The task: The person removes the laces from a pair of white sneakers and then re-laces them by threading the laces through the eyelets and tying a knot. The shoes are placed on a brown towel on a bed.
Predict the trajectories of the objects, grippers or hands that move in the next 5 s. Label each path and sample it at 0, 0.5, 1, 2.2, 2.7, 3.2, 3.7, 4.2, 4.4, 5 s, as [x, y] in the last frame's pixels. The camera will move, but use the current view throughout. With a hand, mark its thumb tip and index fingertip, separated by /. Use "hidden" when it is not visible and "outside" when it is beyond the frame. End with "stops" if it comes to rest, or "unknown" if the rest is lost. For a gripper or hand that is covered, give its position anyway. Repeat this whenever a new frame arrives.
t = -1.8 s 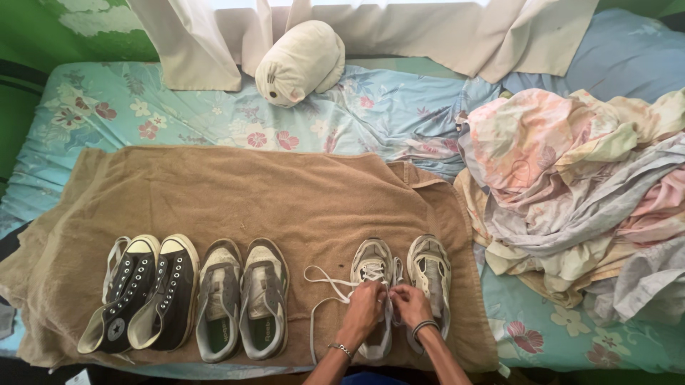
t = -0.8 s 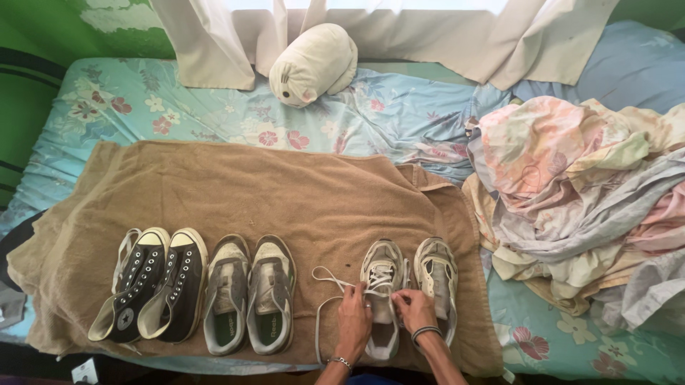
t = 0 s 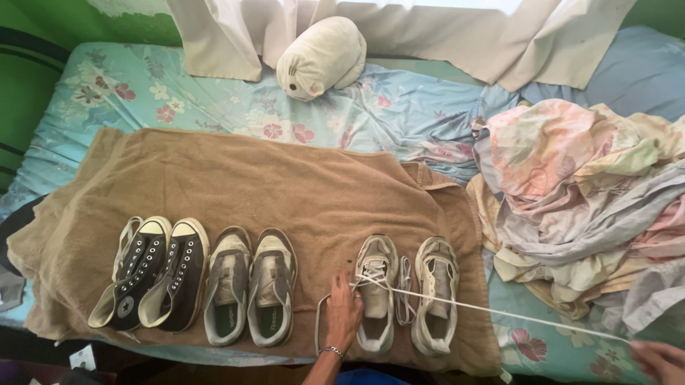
left hand: [354, 295]/[347, 273] [361, 295]/[351, 293] [368, 301]/[363, 297] [355, 295]/[353, 291] [348, 293]/[354, 293] [353, 289]/[352, 292] [219, 270]/[221, 272] [243, 317]/[239, 295] [338, 300]/[341, 281] [381, 287]/[386, 284]
right hand: [616, 334]/[609, 333] [641, 310]/[629, 307] [428, 261]/[425, 255] [357, 288]/[358, 296] [357, 289]/[357, 288] [390, 316]/[399, 324] [396, 315]/[405, 323] [395, 312]/[405, 302] [391, 296]/[390, 288] [395, 291]/[393, 286]

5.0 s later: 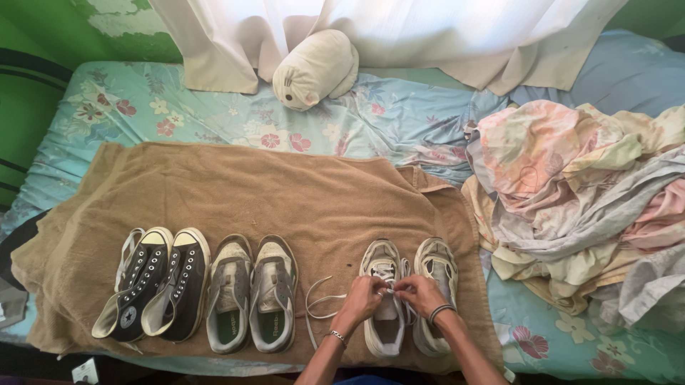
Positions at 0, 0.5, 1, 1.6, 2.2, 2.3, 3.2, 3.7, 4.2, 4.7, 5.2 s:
left hand: [385, 290]/[389, 288] [366, 292]/[365, 291] [370, 304]/[368, 306] [354, 309]/[351, 313] [365, 305]/[362, 297] [365, 298]/[359, 300] [215, 290]/[213, 300] [247, 273]/[250, 276] [391, 271]/[395, 268] [387, 296]/[398, 288] [385, 295]/[397, 292]
right hand: [399, 295]/[396, 289] [396, 291]/[395, 294] [391, 300]/[395, 291] [395, 306]/[402, 303] [397, 308]/[404, 309] [398, 306]/[405, 311] [398, 300]/[402, 302] stops

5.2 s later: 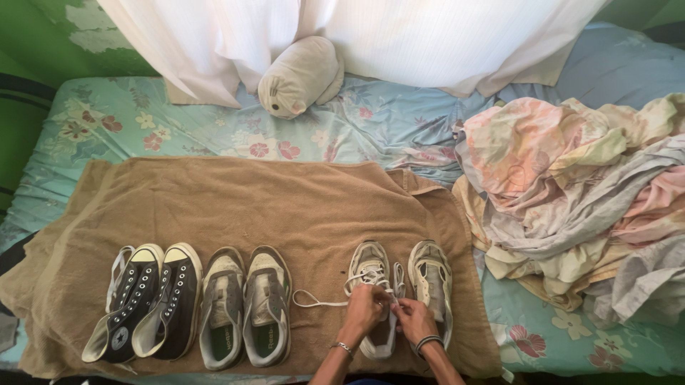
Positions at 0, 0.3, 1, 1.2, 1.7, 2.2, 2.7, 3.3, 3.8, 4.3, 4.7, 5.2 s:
white shoelace: [370, 278] [371, 279] [370, 275] [371, 276] [371, 274] [370, 276] [372, 275] [370, 277] [371, 279] [375, 287] [369, 294] [372, 297]
left hand: [376, 300]/[389, 296] [382, 298]/[389, 294] [383, 300]/[384, 292] [382, 300]/[386, 292] [384, 300]/[386, 292] [385, 302]/[385, 295] [387, 299]/[389, 296] [386, 303]/[387, 301] [384, 305]/[386, 296] [358, 317]/[365, 290] [344, 318]/[341, 289] [348, 314]/[342, 295]
right hand: [394, 304]/[395, 303] [393, 304]/[394, 303] [395, 305]/[393, 303] [396, 305]/[394, 306] [396, 305]/[397, 299] [396, 305]/[396, 296] [397, 304]/[391, 289] [397, 306]/[395, 297] [395, 303]/[392, 302] [397, 299]/[398, 301] [447, 290]/[445, 292] [583, 308]/[577, 309]

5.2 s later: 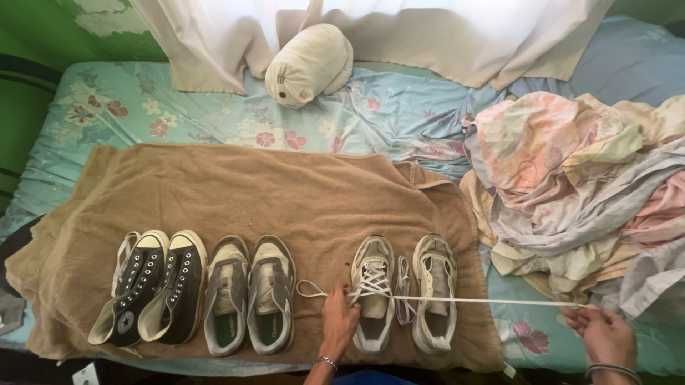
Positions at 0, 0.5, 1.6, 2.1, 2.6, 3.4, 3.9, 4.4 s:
white shoelace: [376, 289] [373, 284] [372, 285] [369, 283] [366, 278] [365, 277] [367, 282] [372, 285]
left hand: [352, 306]/[346, 286] [349, 294]/[347, 296] [360, 307]/[356, 308] [361, 306]/[354, 302] [352, 307]/[350, 302] [348, 304]/[349, 300] [350, 303]/[349, 298] [356, 304]/[355, 299]
right hand: [589, 304]/[583, 305] [509, 252]/[505, 265] [418, 303]/[426, 306] [495, 267]/[502, 279] [364, 291]/[360, 288] [352, 296]/[351, 292] [356, 301]/[355, 293] [364, 305]/[366, 305]

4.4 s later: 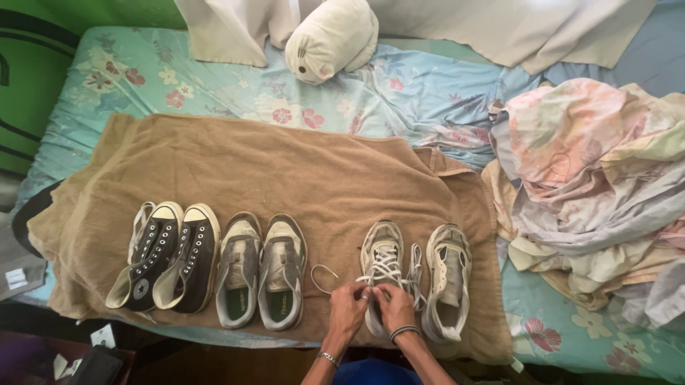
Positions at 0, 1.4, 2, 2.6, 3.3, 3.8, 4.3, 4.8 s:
left hand: [367, 287]/[366, 282] [370, 284]/[368, 279] [337, 273]/[335, 275] [240, 259]/[247, 261] [375, 275]/[374, 269] [301, 270]/[300, 272] [230, 267]/[227, 260] [314, 251]/[318, 257]
right hand: [375, 288]/[376, 288] [367, 292]/[371, 293] [374, 289]/[378, 299] [371, 288]/[375, 298] [394, 291]/[403, 285] [401, 286]/[403, 287] stops

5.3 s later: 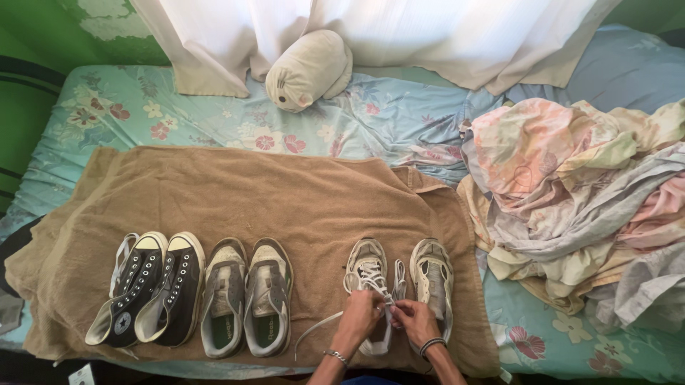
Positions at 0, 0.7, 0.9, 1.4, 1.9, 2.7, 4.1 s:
left hand: [381, 303]/[386, 300] [382, 307]/[381, 308] [376, 300]/[372, 304] [382, 312]/[378, 311] [382, 310]/[375, 308] [380, 306]/[383, 305] [382, 305]/[384, 296]

